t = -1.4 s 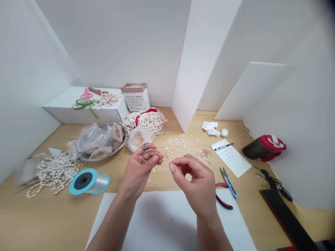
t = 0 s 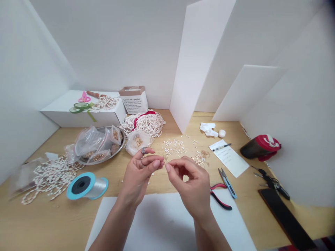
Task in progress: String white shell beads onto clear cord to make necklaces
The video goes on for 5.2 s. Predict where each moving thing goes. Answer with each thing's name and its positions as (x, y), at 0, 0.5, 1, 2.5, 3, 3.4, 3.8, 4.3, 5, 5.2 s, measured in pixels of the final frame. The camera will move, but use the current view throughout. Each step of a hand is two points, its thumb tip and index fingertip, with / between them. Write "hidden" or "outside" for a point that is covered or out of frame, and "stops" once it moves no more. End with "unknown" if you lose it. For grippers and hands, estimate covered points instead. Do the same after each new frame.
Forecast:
white shell bead: hidden hidden hidden hidden (152, 152) (152, 154) (155, 155) (157, 155) (161, 157) (160, 157)
left hand: (161, 161)/(152, 152) (161, 161)/(152, 151) (160, 161)/(152, 152) (147, 159)/(148, 160) (152, 154)/(152, 153) (153, 155)/(150, 152) (154, 155)/(153, 156) (157, 156)/(153, 157) (161, 158)/(157, 157) (161, 159)/(157, 156)
right hand: (169, 166)/(168, 168) (169, 166)/(167, 168) (170, 166)/(167, 168) (170, 154)/(169, 158) (167, 154)/(166, 156) (165, 160)/(163, 160) (165, 165)/(162, 164) (166, 163)/(163, 162) stops

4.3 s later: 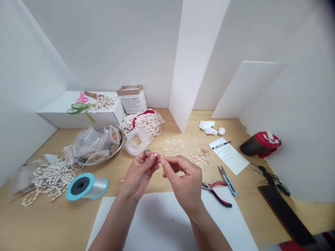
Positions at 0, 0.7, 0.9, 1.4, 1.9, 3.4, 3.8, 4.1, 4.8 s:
clear cord strung with white beads: hidden (148, 183) (147, 183) (147, 183) hidden (146, 184) (147, 183) (143, 185) (137, 185)
white shell bead: (155, 155) (159, 156) (159, 156) (159, 157) (158, 156) (160, 159) (161, 160) (160, 158) (157, 166)
left hand: (155, 156)/(151, 157) (159, 158)/(156, 157) (159, 158)/(155, 156) (159, 159)/(155, 153) (158, 156)/(157, 155) (161, 160)/(153, 148) (161, 159)/(154, 149) (159, 161)/(155, 149) (138, 157)/(136, 157)
right hand: (164, 162)/(161, 161) (165, 162)/(161, 161) (165, 162)/(162, 162) (165, 162)/(162, 162) (166, 164)/(163, 164) (166, 160)/(163, 162) (164, 158)/(162, 162) (163, 157)/(161, 162) (157, 168)/(157, 166)

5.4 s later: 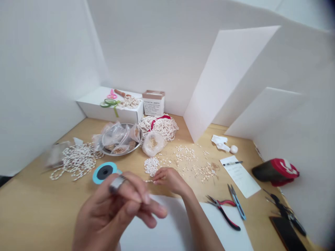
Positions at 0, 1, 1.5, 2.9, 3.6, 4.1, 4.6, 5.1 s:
clear cord strung with white beads: (150, 181) (159, 185) (167, 182) (167, 180) (149, 173) (151, 173) (152, 174) (173, 178)
tiny gold bead: hidden hidden hidden (180, 156) (182, 161) (183, 162) (184, 163) (186, 164)
right hand: (157, 180)/(153, 181) (192, 174)/(190, 174) (201, 170)/(199, 173) (193, 162)/(190, 162) (191, 172)/(189, 169) (191, 171)/(189, 170) (192, 170)/(190, 169) (189, 167)/(187, 168)

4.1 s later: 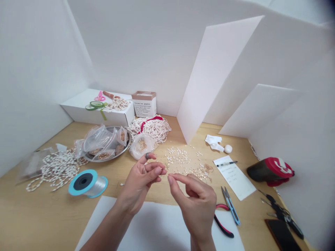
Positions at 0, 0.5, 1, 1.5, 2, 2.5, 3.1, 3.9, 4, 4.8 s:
clear cord strung with white beads: (122, 184) (123, 185) (150, 188) (148, 188) (144, 186) (144, 185) (148, 185) (149, 187) (150, 188) (148, 183)
left hand: (162, 168)/(153, 157) (163, 168)/(154, 158) (166, 169)/(155, 158) (159, 168)/(157, 159) (143, 169)/(133, 159) (147, 174)/(135, 166) (162, 171)/(156, 162) (151, 171)/(152, 172) (152, 170)/(153, 172) (163, 167)/(160, 164)
right hand: (172, 179)/(169, 178) (172, 178)/(169, 177) (170, 174)/(167, 175) (164, 168)/(163, 168) (156, 182)/(155, 183) (160, 180)/(156, 180) (168, 170)/(167, 169) (198, 195)/(200, 199) (195, 190)/(197, 193) (175, 174)/(174, 176)

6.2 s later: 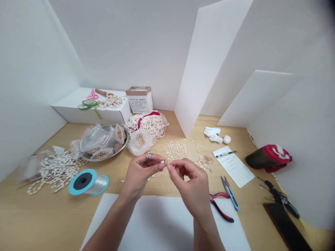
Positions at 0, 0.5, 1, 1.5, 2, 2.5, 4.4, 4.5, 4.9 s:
clear cord strung with white beads: (149, 179) (112, 185) (116, 184) (122, 182) (120, 182) (120, 182) hidden (106, 195) (133, 193)
left hand: (165, 165)/(161, 160) (165, 166)/(165, 162) (164, 166)/(159, 155) (166, 166)/(160, 155) (165, 166)/(155, 156) (164, 167)/(157, 157) unknown

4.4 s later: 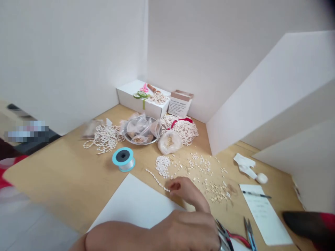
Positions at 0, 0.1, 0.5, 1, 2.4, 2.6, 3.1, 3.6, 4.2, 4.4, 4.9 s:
clear cord strung with white beads: hidden (162, 181) (179, 190) (172, 186) (171, 184) (171, 185) (187, 190) (192, 193) (195, 194) (195, 194) (198, 196)
tiny gold bead: hidden hidden hidden hidden (177, 151) (180, 152) (199, 167) (204, 172) (206, 175) (207, 177) (208, 181)

